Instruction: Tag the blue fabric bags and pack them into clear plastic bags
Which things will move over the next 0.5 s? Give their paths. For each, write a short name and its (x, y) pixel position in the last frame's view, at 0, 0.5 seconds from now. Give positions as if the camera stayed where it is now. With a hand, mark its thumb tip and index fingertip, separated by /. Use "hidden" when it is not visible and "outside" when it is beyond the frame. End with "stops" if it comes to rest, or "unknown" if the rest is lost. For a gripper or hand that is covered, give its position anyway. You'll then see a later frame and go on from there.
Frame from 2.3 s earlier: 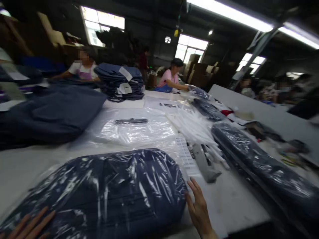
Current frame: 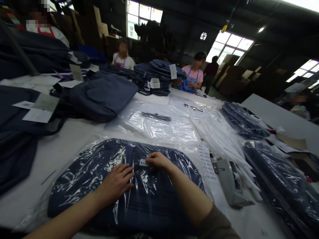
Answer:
blue fabric bag in clear plastic: (127, 186) (121, 183)
small barcode sticker: (144, 163) (144, 172)
right hand: (144, 161)/(147, 163) (146, 170)/(146, 172)

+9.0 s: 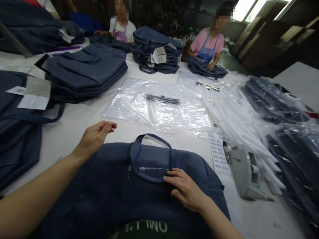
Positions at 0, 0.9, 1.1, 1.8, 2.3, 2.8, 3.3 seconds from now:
blue fabric bag with handles: (140, 193) (175, 180) (167, 167) (177, 156) (182, 149) stops
bunch of black and white hang tags: hidden (184, 158) (184, 158) (176, 147) (187, 137) (177, 131) (174, 135)
right hand: (173, 190)/(166, 173) (195, 206)/(198, 200) (183, 167)/(186, 163) (176, 155)/(179, 151) (189, 144)/(189, 146) (190, 141)/(188, 143) (190, 145)/(187, 147)

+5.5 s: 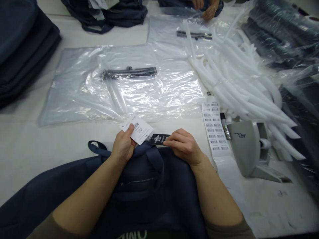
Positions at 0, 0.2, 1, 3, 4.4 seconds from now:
blue fabric bag with handles: (125, 196) (125, 196) (125, 196) (118, 183) (97, 230)
bunch of black and white hang tags: (145, 133) (144, 133) (158, 130) hidden hidden
right hand: (170, 142)/(163, 144) (169, 141)/(163, 144) (166, 125)/(158, 123) (162, 152)/(156, 151) (130, 236)/(120, 202)

